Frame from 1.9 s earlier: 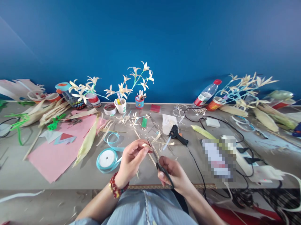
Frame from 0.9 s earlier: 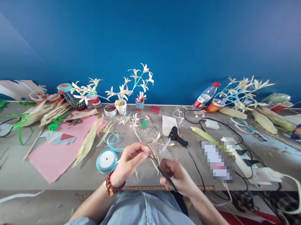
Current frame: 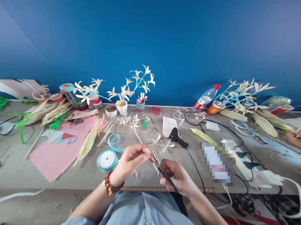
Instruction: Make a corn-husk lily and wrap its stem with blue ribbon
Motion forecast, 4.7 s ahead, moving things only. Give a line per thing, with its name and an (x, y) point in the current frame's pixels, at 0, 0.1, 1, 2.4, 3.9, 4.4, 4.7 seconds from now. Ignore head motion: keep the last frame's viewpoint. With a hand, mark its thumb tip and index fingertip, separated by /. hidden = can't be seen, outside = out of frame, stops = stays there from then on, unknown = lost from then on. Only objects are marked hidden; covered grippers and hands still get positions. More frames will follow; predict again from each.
black-handled scissors: (161, 170) (161, 170) (160, 170) (160, 170) (166, 149) stops
small corn-husk petal: (149, 152) (149, 152) (149, 154) (150, 158) (153, 160) (152, 155) (149, 154)
left hand: (151, 154)/(152, 160) (151, 153)/(151, 161) (153, 157)/(151, 163) (151, 156)/(151, 167) (155, 164)/(152, 172) (150, 156)/(151, 160) (151, 154)/(152, 158)
right hand: (159, 180)/(166, 176) (159, 180)/(166, 176) (159, 179)/(167, 176) (158, 180)/(166, 176) (155, 160)/(159, 154) (156, 155)/(162, 152) (154, 158)/(159, 155)

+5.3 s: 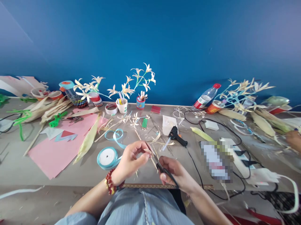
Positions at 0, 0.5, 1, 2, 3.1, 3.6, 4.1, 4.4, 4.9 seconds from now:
black-handled scissors: (160, 166) (159, 167) (159, 167) (165, 155) (165, 159) stops
small corn-husk petal: (147, 151) (147, 151) (147, 151) (147, 149) (153, 150) (152, 150) (154, 149) stops
left hand: (150, 154)/(149, 157) (149, 154)/(147, 157) (148, 154)/(147, 157) (148, 150)/(148, 152) (150, 151)/(152, 152) (146, 150)/(150, 152) (151, 150)/(155, 150) (145, 149)/(149, 152) (149, 151)/(153, 153)
right hand: (160, 176)/(163, 171) (157, 176)/(163, 172) (156, 176)/(163, 172) (165, 159)/(172, 159) (158, 152)/(157, 155) (157, 153)/(157, 158) (159, 152)/(159, 157) stops

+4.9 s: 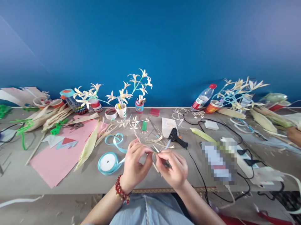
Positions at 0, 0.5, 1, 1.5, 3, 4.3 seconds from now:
small corn-husk petal: (153, 153) (153, 161) (152, 159) (152, 156) hidden hidden
left hand: (148, 154)/(152, 156) (150, 157)/(151, 163) (150, 162)/(152, 160) (148, 157)/(153, 157) (144, 159)/(145, 164) (143, 158)/(145, 165)
right hand: (160, 155)/(159, 159) (160, 161)/(156, 160) (159, 160)/(155, 160) (156, 157)/(153, 158) (166, 150)/(162, 151) (166, 152)/(165, 153)

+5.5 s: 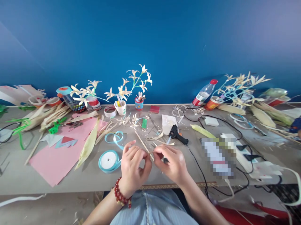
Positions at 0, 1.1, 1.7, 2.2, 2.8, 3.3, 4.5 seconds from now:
small corn-husk petal: hidden (152, 161) (152, 167) (150, 174) (153, 173) (153, 170) (148, 158)
left hand: (145, 155)/(148, 162) (147, 157)/(147, 162) (148, 165)/(149, 167) (146, 169)/(144, 173) (147, 171)/(146, 174) (150, 168)/(148, 171) (144, 153)/(142, 158)
right hand: (158, 153)/(156, 157) (156, 164)/(156, 166) (156, 166)/(157, 170) (156, 171)/(159, 172) (158, 170)/(159, 171) (154, 171)/(157, 172) (153, 155)/(155, 159)

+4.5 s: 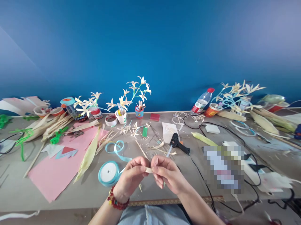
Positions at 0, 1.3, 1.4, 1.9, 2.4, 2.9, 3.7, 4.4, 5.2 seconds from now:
black-handled scissors: hidden (168, 169) (168, 169) (168, 169) (168, 169) (168, 169) (171, 168) (163, 173) (161, 171)
small corn-husk petal: (149, 170) (169, 144) (172, 144) hidden hidden hidden hidden hidden hidden
long corn-husk strip: hidden (155, 147) (155, 147) (155, 147) (159, 150) (142, 158) (140, 156) (140, 152) (143, 155)
left hand: (144, 165)/(142, 170) (142, 164)/(143, 171) (142, 163)/(143, 171) (156, 168)/(154, 178) (160, 164)/(159, 163) (146, 157)/(146, 163) (146, 155)/(144, 158) (145, 150)/(143, 155) (149, 155)/(147, 160)
right hand: (153, 167)/(156, 172) (174, 145)/(169, 145) (176, 147)/(173, 147) (164, 143)/(165, 144) (165, 146)/(166, 150) (172, 167)/(172, 166) (174, 172)/(175, 171) (164, 181)/(167, 179) (161, 176)/(165, 176)

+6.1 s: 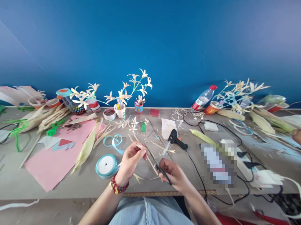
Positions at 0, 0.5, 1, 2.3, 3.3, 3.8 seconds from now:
black-handled scissors: (158, 166) (159, 169) (160, 168) (165, 166) (164, 150) (159, 172)
long corn-husk strip: (141, 147) (143, 148) (144, 149) (146, 156) (150, 156) (146, 152)
left hand: (146, 150)/(144, 152) (150, 154)/(148, 157) (153, 159)/(150, 161) (149, 157)/(145, 160) (154, 157)/(152, 160) (149, 153)/(148, 155)
right hand: (156, 173)/(163, 173) (162, 177)/(163, 174) (159, 175)/(165, 173) (161, 172)/(171, 173) (156, 158)/(163, 155) (159, 179)/(159, 174)

